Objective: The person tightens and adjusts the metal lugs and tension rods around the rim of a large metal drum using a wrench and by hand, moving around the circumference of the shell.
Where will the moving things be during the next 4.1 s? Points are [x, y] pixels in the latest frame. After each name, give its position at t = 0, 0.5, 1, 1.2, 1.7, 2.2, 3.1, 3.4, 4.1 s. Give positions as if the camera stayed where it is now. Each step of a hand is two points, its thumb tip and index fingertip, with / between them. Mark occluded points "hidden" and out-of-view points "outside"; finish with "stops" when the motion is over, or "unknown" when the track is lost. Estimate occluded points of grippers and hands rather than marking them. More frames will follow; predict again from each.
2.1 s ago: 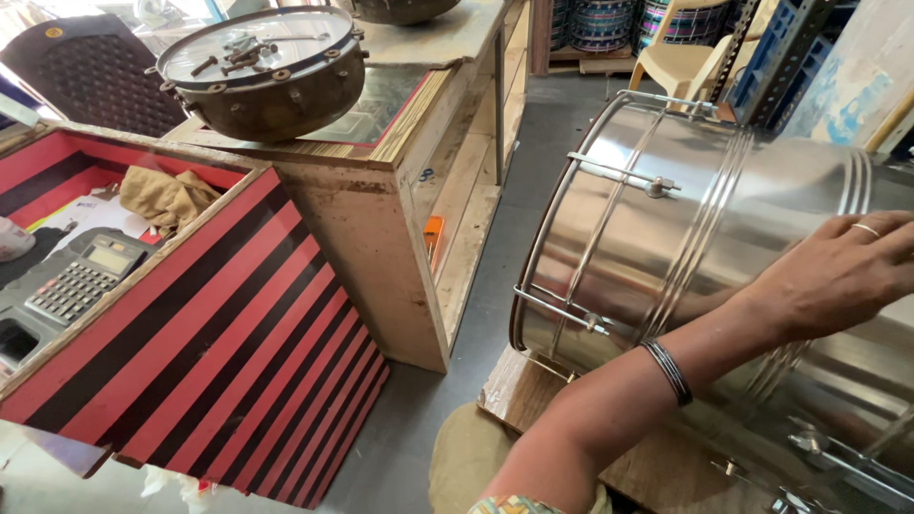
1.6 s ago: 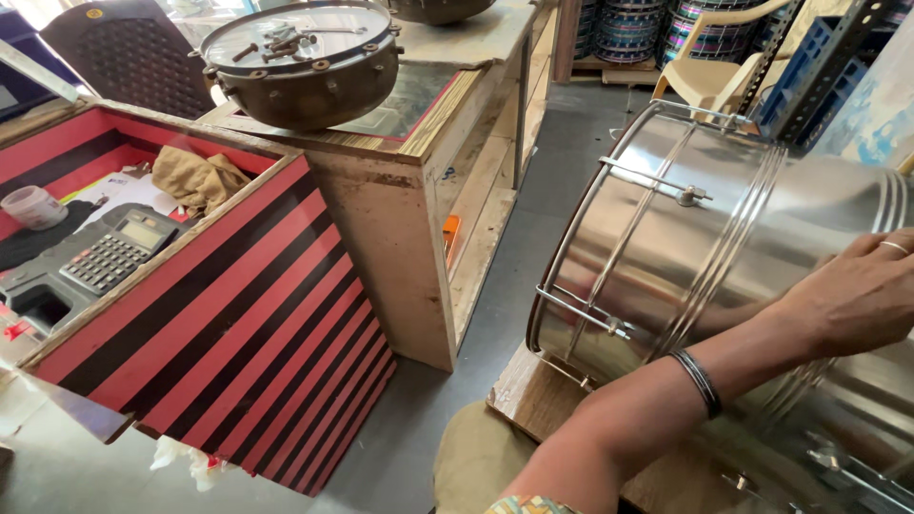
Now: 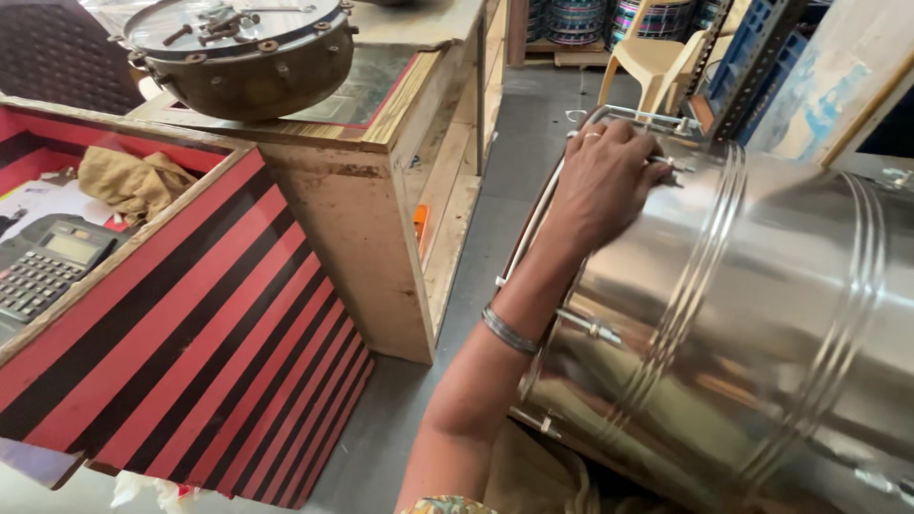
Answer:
large shiny steel drum: [757, 328] [751, 295] [754, 279] [754, 282] [754, 275] [736, 268] [728, 266] stops
silver open-ended wrench: hidden hidden hidden hidden [889, 413] outside outside outside outside
left hand: [667, 166]/[651, 156] [672, 179]/[660, 165] [679, 172]/[657, 156] [683, 175]/[664, 159] [660, 193]/[642, 177] [653, 192]/[638, 176] stops

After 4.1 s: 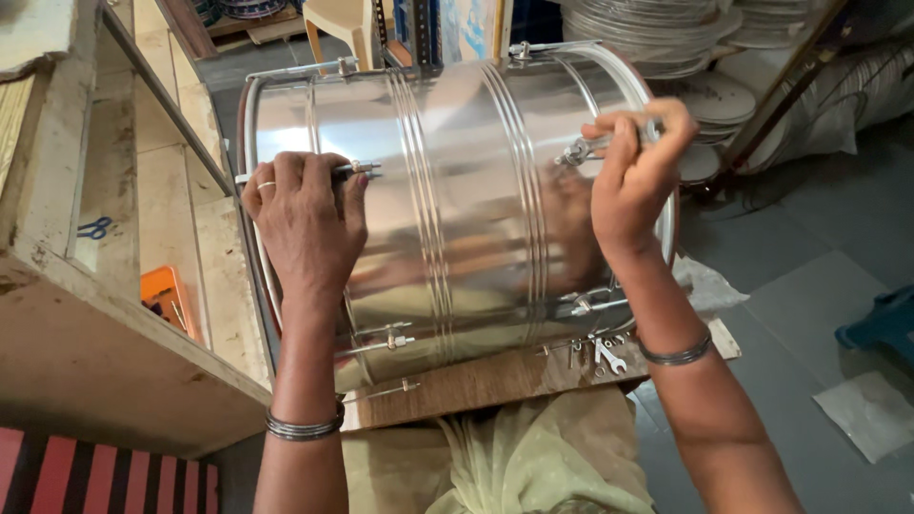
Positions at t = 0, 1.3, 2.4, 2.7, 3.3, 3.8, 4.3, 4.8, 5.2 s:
silver open-ended wrench: [614, 138] [707, 121] [674, 137] [672, 135] [645, 115] [673, 136] [615, 140] [638, 193] [618, 156]
left hand: [361, 178]/[339, 164] [358, 178]/[335, 162] [563, 150]/[553, 136] [559, 148]/[552, 139] [371, 139]/[347, 131] [379, 200]/[360, 190] stops
right hand: [628, 116]/[640, 104] [691, 106]/[694, 106] [649, 132]/[650, 130] [651, 130]/[651, 125] [644, 111]/[626, 108] [696, 85]/[675, 95] [622, 99]/[618, 105] [627, 196]/[629, 200] [621, 137]/[624, 133]

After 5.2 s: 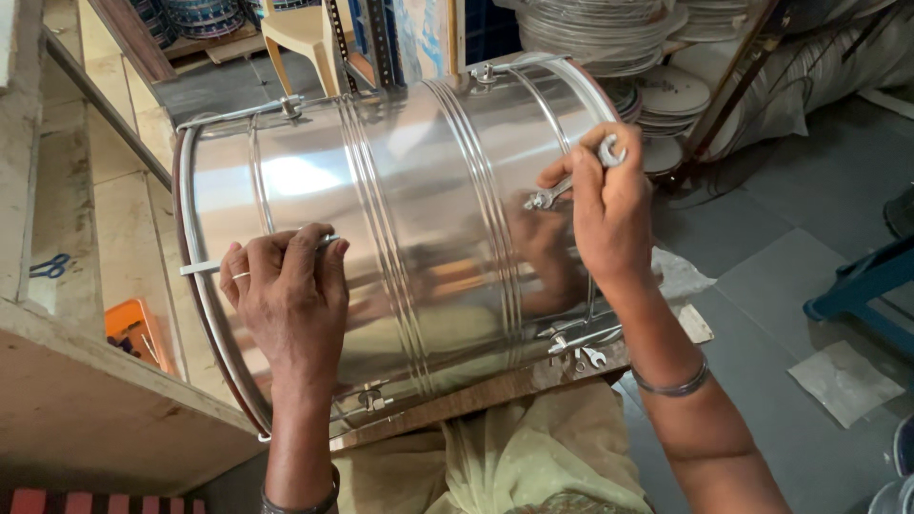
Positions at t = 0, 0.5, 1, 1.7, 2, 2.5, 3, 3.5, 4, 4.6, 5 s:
silver open-ended wrench: [577, 177] [600, 183] [574, 242] [571, 247] [592, 190] [580, 242] [586, 222] [583, 183] [601, 231] [582, 243] [582, 193]
right hand: [578, 159]/[581, 154] [615, 176]/[623, 163] [573, 245]/[576, 241] [573, 241]/[576, 237] [605, 183]/[607, 182] [573, 248]/[580, 242] [576, 212]/[574, 209] [589, 178]/[589, 167] [597, 229]/[596, 223] [576, 248]/[576, 241] [583, 186]/[572, 187]

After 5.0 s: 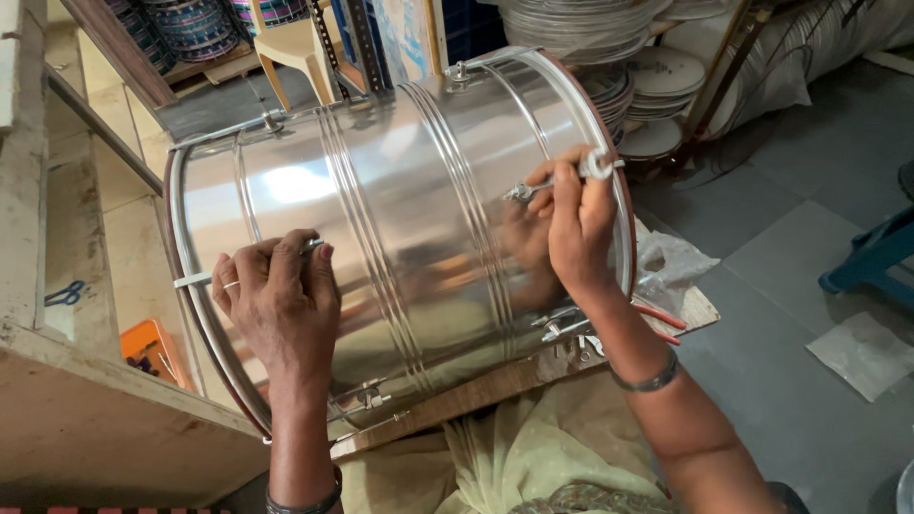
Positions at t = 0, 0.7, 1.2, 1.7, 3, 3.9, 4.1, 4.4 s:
large shiny steel drum: [404, 246] [406, 245] [420, 249] [418, 258] [429, 260] stops
silver open-ended wrench: [563, 177] [567, 191] [542, 237] [378, 219] [335, 297] [348, 244] [337, 211] [324, 185]
left hand: [326, 248]/[309, 235] [324, 248]/[308, 237] [320, 266]/[304, 240] [291, 262]/[283, 250] [287, 275]/[289, 249] [287, 279]/[289, 253] stops
right hand: [562, 170]/[552, 172] [562, 187]/[549, 188] [549, 231]/[561, 212] [381, 197]/[373, 175] [330, 298]/[335, 286] [346, 244]/[344, 243] [329, 180]/[332, 189] [306, 152]/[313, 166]

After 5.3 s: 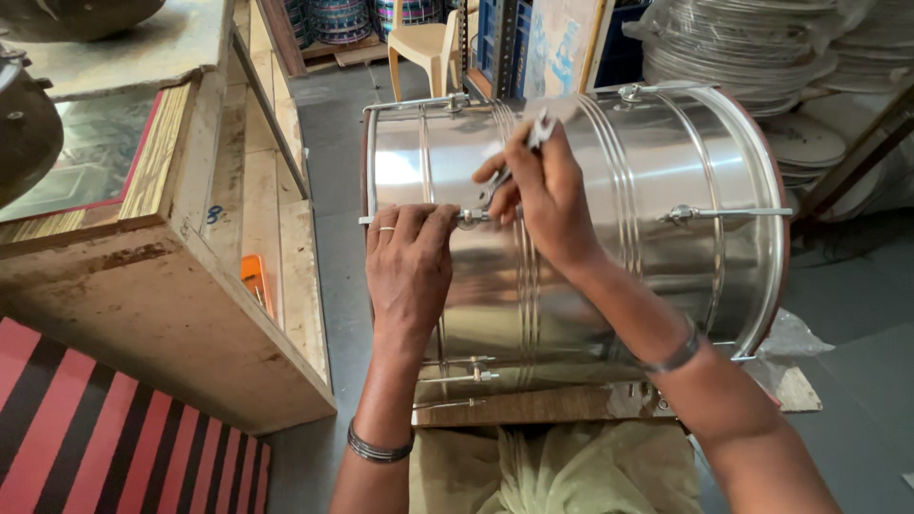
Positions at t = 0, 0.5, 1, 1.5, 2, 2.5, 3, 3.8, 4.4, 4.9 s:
silver open-ended wrench: [514, 163] [502, 209] [520, 178] [497, 215] [504, 203] [505, 165] [508, 217] [496, 164] [500, 180] [524, 167]
right hand: [511, 148]/[508, 153] [486, 210]/[502, 197] [509, 171]/[512, 171] [484, 207]/[500, 193] [497, 194]/[508, 191] [509, 140]/[510, 145] [497, 210]/[512, 201] [485, 147]/[489, 156] [480, 180]/[487, 173] [514, 162]/[515, 164]

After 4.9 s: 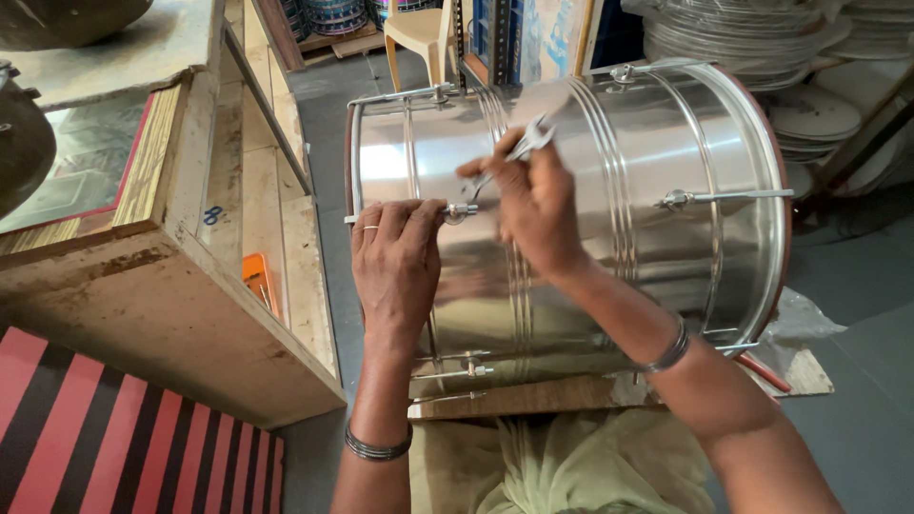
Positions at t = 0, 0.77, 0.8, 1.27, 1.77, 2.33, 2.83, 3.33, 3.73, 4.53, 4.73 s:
large shiny steel drum: [568, 233] [570, 233] [570, 233] [567, 234] [568, 254] [608, 296] [591, 300] [578, 240] [583, 233] [568, 236] [566, 231]
silver open-ended wrench: [506, 160] [504, 143] [508, 148] [480, 163] [588, 191] hidden hidden hidden [694, 302] [709, 311] [696, 297]
left hand: [434, 218]/[436, 202] [432, 220]/[436, 203] [432, 220]/[436, 203] [431, 218]/[437, 201] [439, 251]/[431, 236] [501, 397]/[486, 369] [496, 434]/[482, 414] [494, 344]/[480, 323] [479, 329]/[466, 309] [430, 188]/[421, 177] [427, 195]/[419, 185]
right hand: [495, 156]/[497, 157] [494, 136]/[495, 140] [489, 145]/[491, 148] [464, 158]/[473, 158] [589, 159]/[587, 163] [683, 310]/[668, 312] unknown

